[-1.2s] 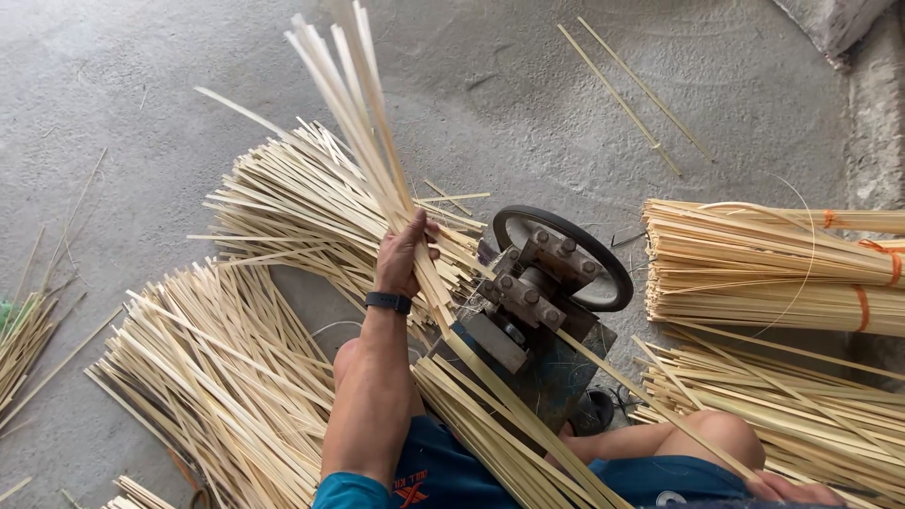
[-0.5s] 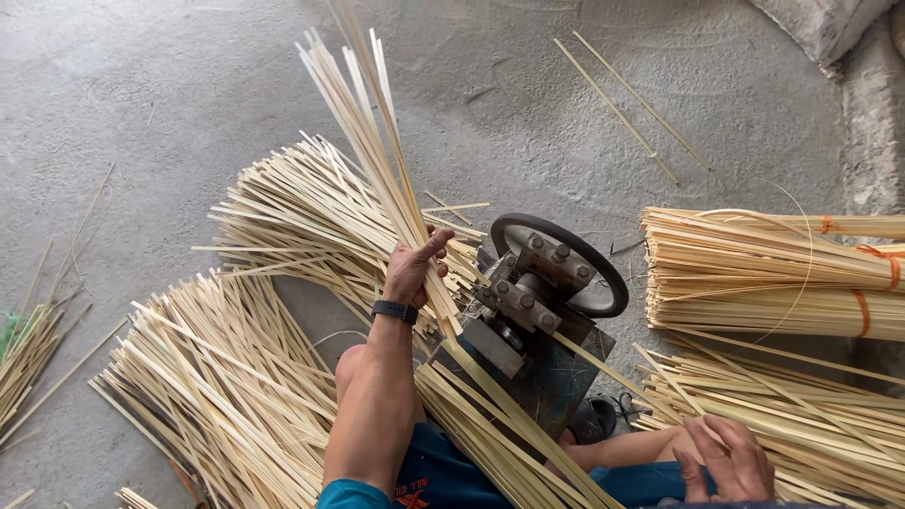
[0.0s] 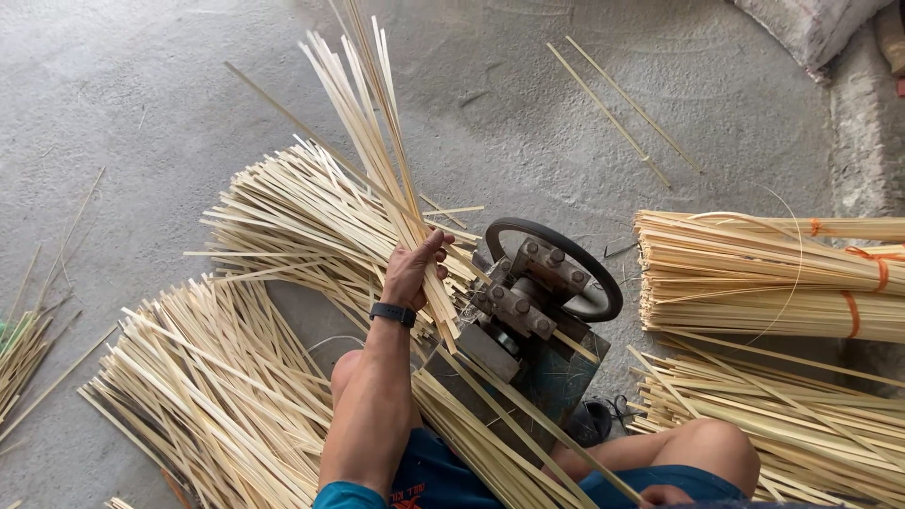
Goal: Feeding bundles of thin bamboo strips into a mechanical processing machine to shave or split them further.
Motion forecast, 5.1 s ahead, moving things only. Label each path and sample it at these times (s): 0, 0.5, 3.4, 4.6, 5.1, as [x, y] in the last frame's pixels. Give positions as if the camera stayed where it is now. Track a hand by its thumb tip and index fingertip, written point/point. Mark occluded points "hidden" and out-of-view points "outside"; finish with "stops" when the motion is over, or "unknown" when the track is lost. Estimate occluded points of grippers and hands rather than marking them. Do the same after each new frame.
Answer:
bunch of pale shaved bamboo strips: [392, 191] [366, 186] [356, 184] [358, 180] [388, 183]
thin bamboo strip: hidden hidden hidden [641, 399] [449, 250]
left hand: [437, 231]/[437, 230] [406, 221]/[411, 226] [408, 219]/[408, 221] [403, 215]/[409, 223] [440, 228]/[433, 221]

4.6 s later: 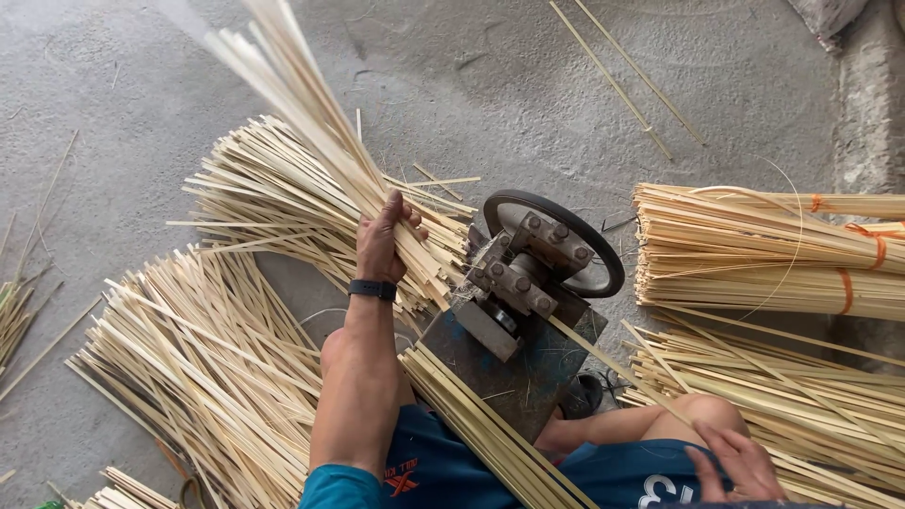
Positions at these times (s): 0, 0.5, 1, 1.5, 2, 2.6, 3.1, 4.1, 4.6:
bunch of pale shaved bamboo strips: [346, 156] [380, 159] [339, 154] [376, 156] [385, 158] [385, 163] [380, 168] [374, 165] [385, 165]
bunch of greenish bamboo strips: [488, 431] [488, 431] [488, 431] [488, 431] [488, 431] [488, 431] [488, 431] [488, 431] [521, 427]
thin bamboo strip: [636, 385] [445, 233] hidden hidden hidden hidden hidden hidden hidden
thin bamboo strip: hidden hidden [669, 409] [638, 381] [325, 132] hidden hidden hidden hidden
thin bamboo strip: hidden hidden hidden hidden hidden [611, 431] [672, 413] hidden hidden
thin bamboo strip: hidden hidden hidden hidden hidden hidden hidden [667, 411] [628, 365]
left hand: [395, 194]/[402, 203] [435, 209]/[428, 201] [388, 194]/[394, 197] [432, 214]/[426, 209] [432, 206]/[433, 206] [426, 205]/[428, 205] [423, 209]/[420, 208] [411, 195]/[413, 197] [439, 212]/[439, 204]

